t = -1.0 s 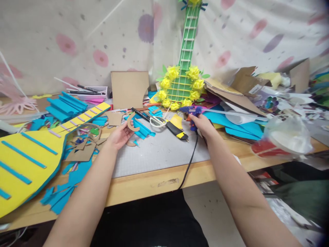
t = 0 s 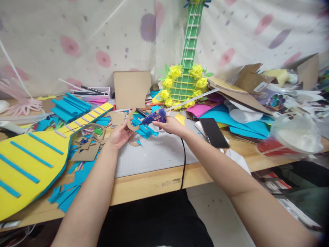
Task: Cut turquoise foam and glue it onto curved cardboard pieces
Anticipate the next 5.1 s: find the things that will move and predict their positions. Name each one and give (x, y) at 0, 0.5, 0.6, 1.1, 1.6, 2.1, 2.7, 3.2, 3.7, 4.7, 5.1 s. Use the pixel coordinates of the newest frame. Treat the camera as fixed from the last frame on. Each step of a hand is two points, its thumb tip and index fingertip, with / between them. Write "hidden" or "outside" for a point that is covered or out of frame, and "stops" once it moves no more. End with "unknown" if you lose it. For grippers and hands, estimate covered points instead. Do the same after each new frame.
blue hot glue gun: (157, 117) (156, 117) (156, 117) (154, 117) (150, 116) (151, 112) (154, 109) (155, 109) (159, 106) stops
right hand: (152, 122)/(158, 127) (152, 122)/(158, 126) (152, 122)/(157, 126) (149, 123)/(153, 123) (146, 122)/(149, 122) (146, 118)/(149, 119) (149, 114)/(152, 115) (149, 114)/(153, 115) (153, 111)/(157, 111) (153, 111)/(157, 111) (154, 108)/(158, 108)

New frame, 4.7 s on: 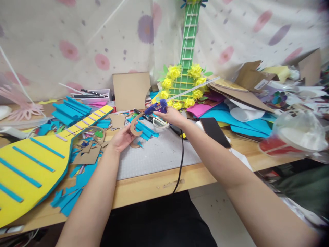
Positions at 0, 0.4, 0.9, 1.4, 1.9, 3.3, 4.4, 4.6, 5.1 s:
blue hot glue gun: (158, 107) (159, 105) (155, 107) (154, 109) (151, 109) (147, 119) (152, 118) (150, 118) (147, 115)
right hand: (153, 113)/(157, 112) (154, 110)/(157, 109) (150, 113)/(154, 112) (148, 114)/(154, 118) (145, 115)/(150, 117) (145, 127)/(149, 125) (150, 125)/(154, 124) (146, 126)/(153, 126) (144, 124)/(149, 123)

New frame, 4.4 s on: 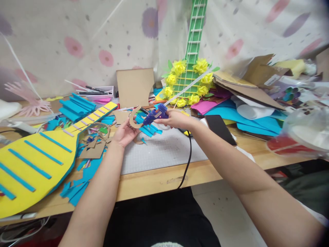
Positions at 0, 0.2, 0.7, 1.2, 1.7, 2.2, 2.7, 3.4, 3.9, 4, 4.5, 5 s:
creased turquoise foam sheet: (149, 128) (149, 128) (149, 128) (149, 128) (149, 128) (149, 128) (149, 128) (149, 128) (149, 128) (149, 128) (141, 126) (148, 114)
C-shaped cardboard piece: (131, 121) (132, 121) (133, 122) (135, 124) (135, 125) (134, 124) (132, 120) (128, 120) (118, 116) (117, 117) (118, 117) (123, 117)
blue hot glue gun: (156, 114) (154, 114) (151, 111) (152, 108) (152, 108) (152, 109) (153, 114) (179, 109) (194, 116) stops
left hand: (129, 119)/(135, 115) (130, 119)/(134, 116) (130, 119)/(135, 116) (132, 119)/(137, 117) (132, 119)/(137, 117) (132, 118)/(137, 117) (130, 118)/(135, 117) (125, 117)/(130, 114) (113, 115)/(118, 113) (113, 115)/(117, 113) (113, 116)/(118, 114) (121, 117)/(125, 114)
right hand: (153, 121)/(158, 121) (150, 122)/(157, 122) (148, 120)/(153, 119) (147, 115)/(152, 116) (148, 115)/(152, 117) (147, 117)/(154, 119) (150, 123)/(154, 121) (175, 115)/(178, 116) (189, 121)/(194, 118) (190, 124)/(198, 119) (151, 124)/(150, 120) (151, 115)/(153, 113)

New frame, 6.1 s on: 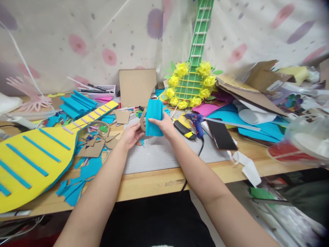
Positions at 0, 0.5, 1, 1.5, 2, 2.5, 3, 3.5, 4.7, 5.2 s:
creased turquoise foam sheet: (154, 117) (162, 117) (152, 118) (149, 118) (148, 120) (147, 118) (145, 116) (147, 120) (141, 117) (141, 119)
left hand: (142, 124)/(145, 122) (144, 124)/(147, 123) (147, 124)/(148, 121) (147, 125)/(147, 121) (149, 127)/(147, 122) (148, 128)/(147, 122) (150, 124)/(149, 122) (146, 125)/(147, 123) (146, 123)/(143, 121) (148, 125)/(143, 121)
right hand: (148, 118)/(153, 111) (158, 115)/(160, 110) (146, 119)/(151, 111) (145, 120)/(151, 113) (145, 121)/(151, 112) (146, 122)/(151, 113) (148, 122)/(152, 113) (150, 121)/(154, 110) (147, 124)/(162, 104) (145, 122)/(160, 107)

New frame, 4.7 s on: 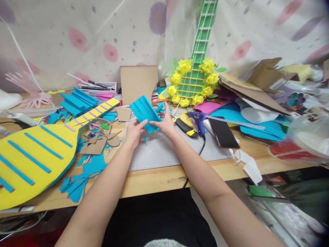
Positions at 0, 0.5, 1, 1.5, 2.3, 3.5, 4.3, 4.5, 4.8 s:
creased turquoise foam sheet: (145, 114) (145, 115) (146, 119) (148, 124) (149, 126) (155, 137) (150, 139) stops
left hand: (148, 120)/(145, 118) (150, 122)/(145, 118) (151, 123)/(146, 121) (147, 119)/(144, 123) (143, 117)/(141, 119) (150, 123)/(146, 129) (148, 122)/(145, 123) stops
right hand: (149, 122)/(164, 101) (148, 119)/(162, 104) (149, 120)/(164, 104) (151, 120)/(165, 102) (152, 124)/(161, 104) (145, 116)/(149, 119) (146, 117)/(149, 121) (147, 121)/(149, 121) (146, 119)/(147, 120)

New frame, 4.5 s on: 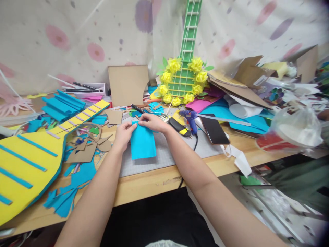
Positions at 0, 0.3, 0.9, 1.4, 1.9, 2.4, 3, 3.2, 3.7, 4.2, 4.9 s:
creased turquoise foam sheet: (143, 141) (145, 140) (143, 135) (136, 129) (144, 135) (144, 137) (145, 140) (145, 140) (142, 137) (136, 124) (135, 116)
left hand: (139, 123)/(136, 125) (139, 123)/(135, 126) (133, 120)/(132, 124) (124, 118)/(124, 120) (134, 120)/(132, 122) (134, 121)/(131, 123) (135, 119)/(134, 123) (129, 118)/(129, 123) (133, 117)/(132, 124) (130, 118)/(127, 119) (126, 117)/(122, 113)
right hand: (138, 123)/(141, 123) (137, 121)/(139, 122) (138, 115)/(140, 115) (135, 133)/(136, 116) (132, 127)/(136, 116) (132, 129)/(136, 121) (132, 129)/(136, 122) (132, 131)/(136, 123) (133, 124)/(137, 118) (136, 124)/(140, 116) (139, 122)/(137, 119)

